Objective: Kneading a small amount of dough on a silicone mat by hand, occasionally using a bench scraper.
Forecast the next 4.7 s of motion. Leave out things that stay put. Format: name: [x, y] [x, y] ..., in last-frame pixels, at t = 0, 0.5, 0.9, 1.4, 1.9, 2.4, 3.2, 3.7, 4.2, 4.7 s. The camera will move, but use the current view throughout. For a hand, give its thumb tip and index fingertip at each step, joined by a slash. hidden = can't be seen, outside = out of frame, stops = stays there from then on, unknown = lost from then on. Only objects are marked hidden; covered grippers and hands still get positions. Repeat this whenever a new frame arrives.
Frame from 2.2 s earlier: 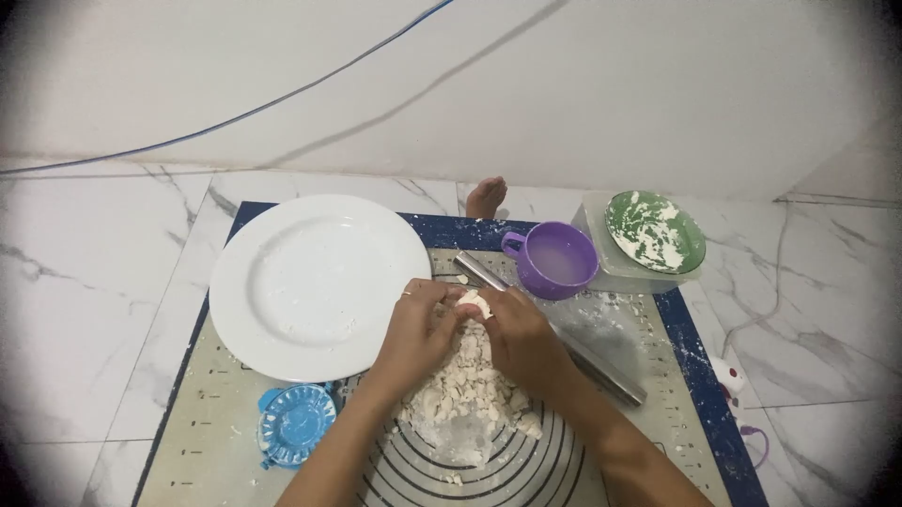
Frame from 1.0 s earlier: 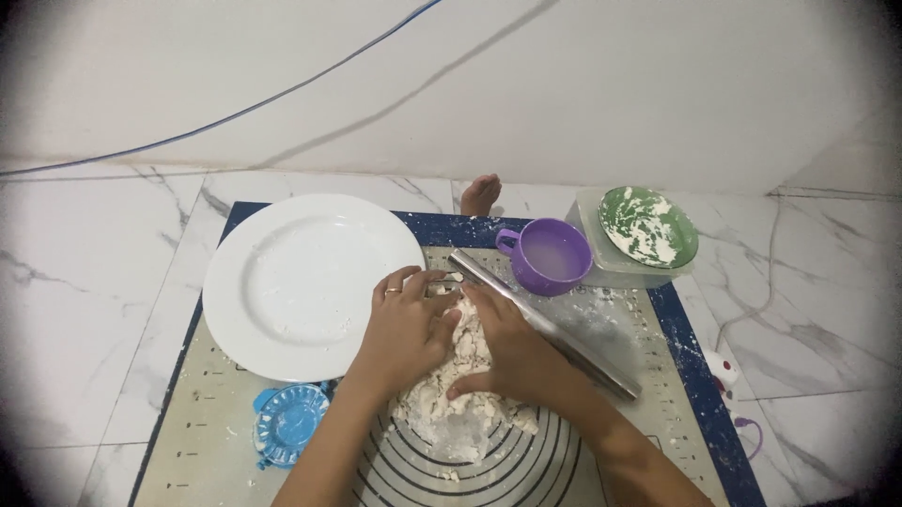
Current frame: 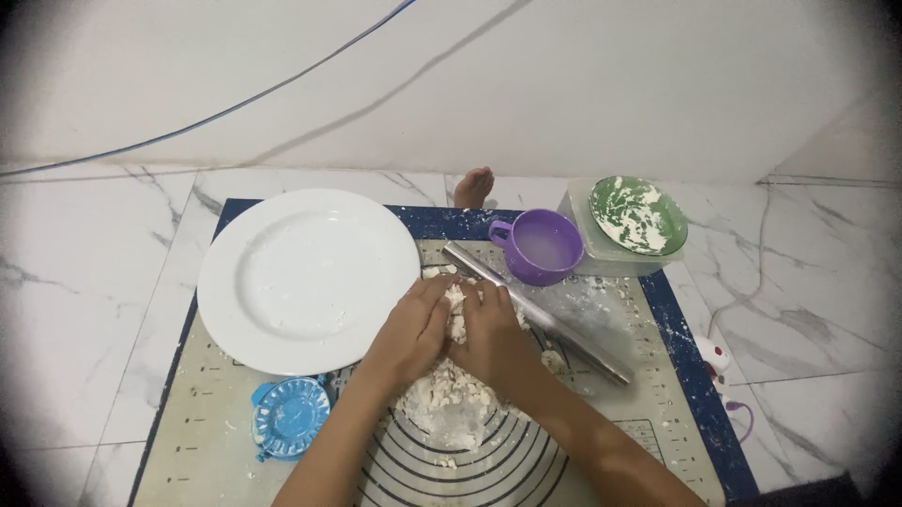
left hand: [439, 302]/[458, 279] [437, 291]/[457, 277] [431, 287]/[447, 263] [449, 292]/[460, 271] [434, 282]/[444, 260] [438, 276]/[438, 257] [437, 288]/[426, 252] [431, 305]/[409, 255] [421, 301]/[403, 253] [416, 294]/[383, 249]
right hand: [445, 345]/[463, 289] [459, 337]/[460, 295] [472, 315]/[462, 289] [492, 283]/[492, 274] [496, 292]/[493, 276] [480, 300]/[477, 282] [489, 293]/[484, 284] [497, 295]/[481, 273] [487, 304]/[465, 292] [485, 299]/[474, 296]

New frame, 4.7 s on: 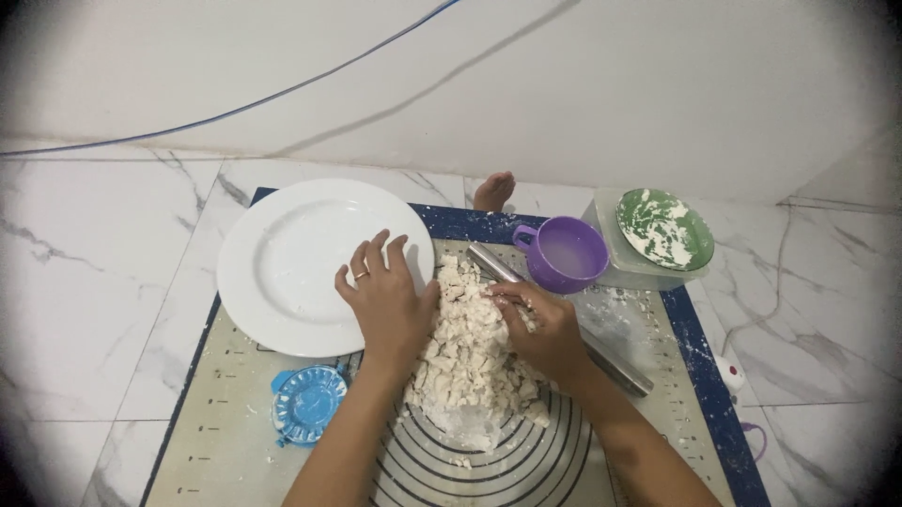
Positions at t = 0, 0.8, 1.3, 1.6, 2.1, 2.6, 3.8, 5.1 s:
crumbly white dough: [469, 349] [483, 349] [491, 351] [489, 354] [487, 352] [483, 348] [480, 351] [471, 349]
left hand: [432, 287]/[403, 240] [464, 267]/[465, 251] [478, 275]/[465, 257] [480, 280]/[454, 263] [484, 288]/[461, 273] [471, 276]/[463, 267] [495, 320]/[470, 339] [465, 266]/[459, 254]
right hand: [503, 294]/[492, 291] [504, 294]/[499, 277] [543, 347]/[568, 337] [530, 387]/[555, 328] [522, 368]/[524, 311] [520, 353]/[523, 315] [515, 305]/[499, 299] [461, 397]/[468, 284]

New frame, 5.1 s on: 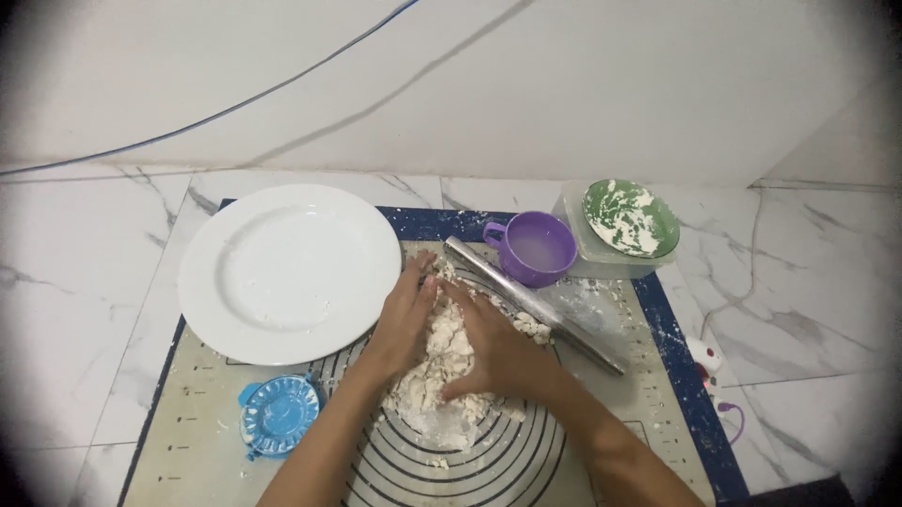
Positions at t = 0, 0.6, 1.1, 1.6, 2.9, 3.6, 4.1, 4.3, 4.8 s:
left hand: [434, 270]/[434, 258] [425, 273]/[429, 255] [406, 263]/[426, 249] [418, 266]/[430, 255] [410, 269]/[418, 256] [408, 267]/[421, 294] [412, 260]/[425, 281] stops
right hand: [441, 400]/[444, 286] [436, 347]/[439, 299] [464, 331]/[450, 293] [459, 331]/[463, 282] [404, 350]/[423, 282] [421, 376]/[432, 329] [427, 344]/[443, 326] [434, 337]/[445, 325] [432, 321]/[441, 312]

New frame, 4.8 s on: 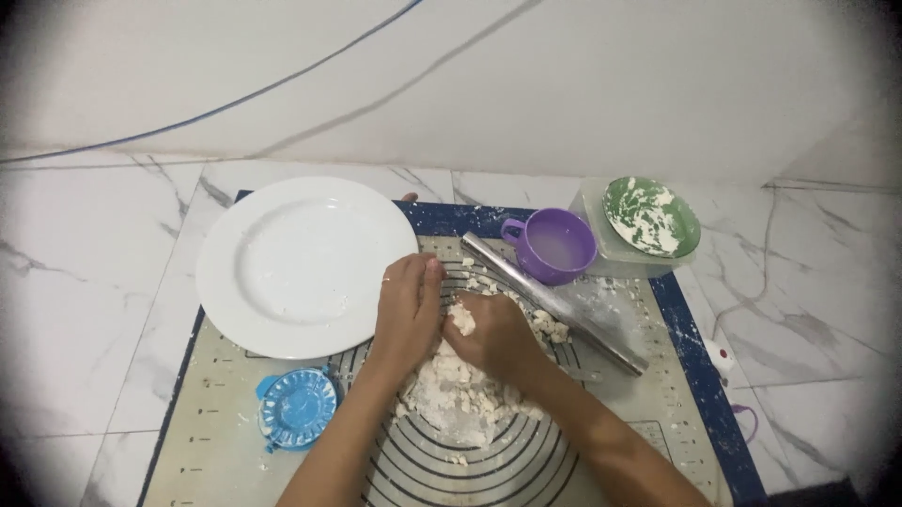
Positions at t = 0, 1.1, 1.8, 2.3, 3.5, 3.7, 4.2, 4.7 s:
crumbly white dough: [465, 341] [474, 319] [469, 310] [471, 316] [470, 318] [475, 328] stops
left hand: [434, 256]/[447, 280] [451, 265]/[458, 262] [478, 324]/[475, 271] [496, 338]/[491, 287] [496, 317]/[497, 283] [491, 310]/[490, 297] [483, 298]/[488, 289] [484, 299]/[489, 294]
right hand: [447, 318]/[455, 310] [517, 320]/[493, 313] [515, 308]/[507, 279] [496, 317]/[490, 305] [504, 301]/[505, 299] [494, 303]/[495, 298] [511, 289]/[506, 289] [568, 270]/[576, 269]

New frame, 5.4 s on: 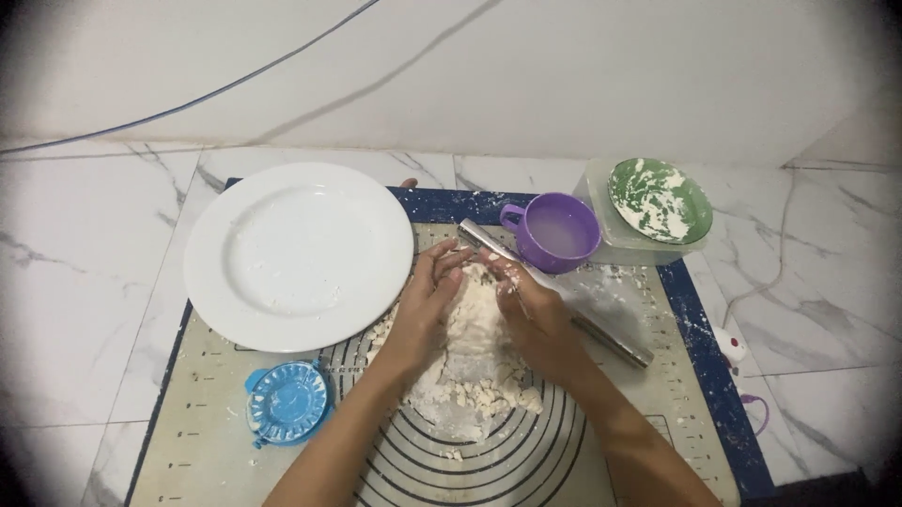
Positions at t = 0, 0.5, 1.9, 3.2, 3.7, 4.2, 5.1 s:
crumbly white dough: [474, 324] [476, 318] [485, 318] [465, 334] [452, 345] [449, 349] [449, 352]
left hand: [462, 269]/[458, 244] [459, 292]/[470, 229] [488, 291]/[475, 238] [386, 323]/[372, 250] [390, 315]/[382, 235] [385, 301]/[381, 229] [354, 255]/[340, 213]
right hand: [502, 288]/[483, 254] [490, 299]/[477, 270] [497, 256]/[491, 296] [446, 355]/[456, 353] [459, 346]/[443, 351] [417, 345]/[415, 295] [372, 350]/[390, 297]

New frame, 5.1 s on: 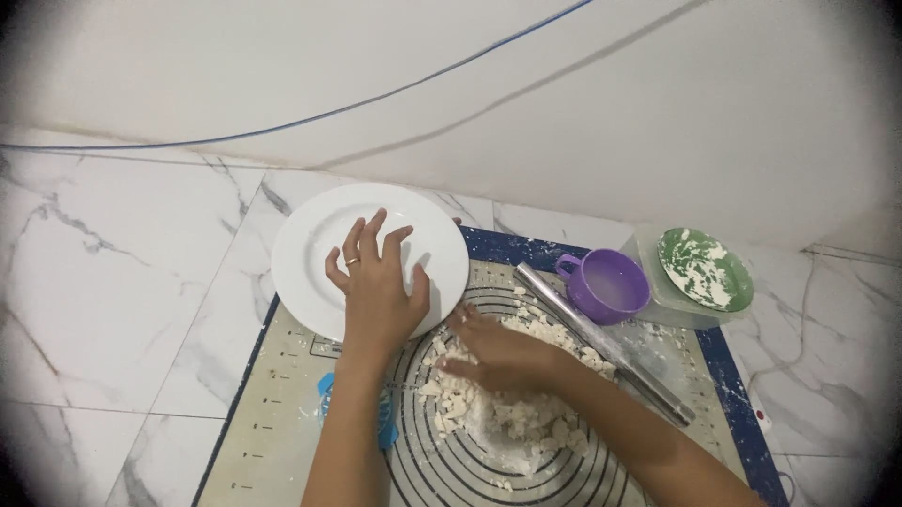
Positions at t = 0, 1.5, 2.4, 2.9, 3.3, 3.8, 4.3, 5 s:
crumbly white dough: [507, 370] [524, 368] [523, 367] [521, 365] [517, 359] [523, 360] [517, 344] [518, 331]
left hand: [415, 272]/[408, 233] [428, 273]/[422, 237] [468, 274]/[463, 260] [465, 278]/[459, 266] [465, 280]/[460, 266] [462, 272]/[459, 269] [490, 289]/[479, 285] [511, 297]/[513, 278]
right hand: [435, 362]/[445, 315] [471, 393]/[459, 375] [461, 416]/[455, 347] [457, 391]/[468, 357] [455, 397]/[466, 359] [461, 350]/[472, 354] [499, 310]/[516, 339] [552, 298]/[499, 308]

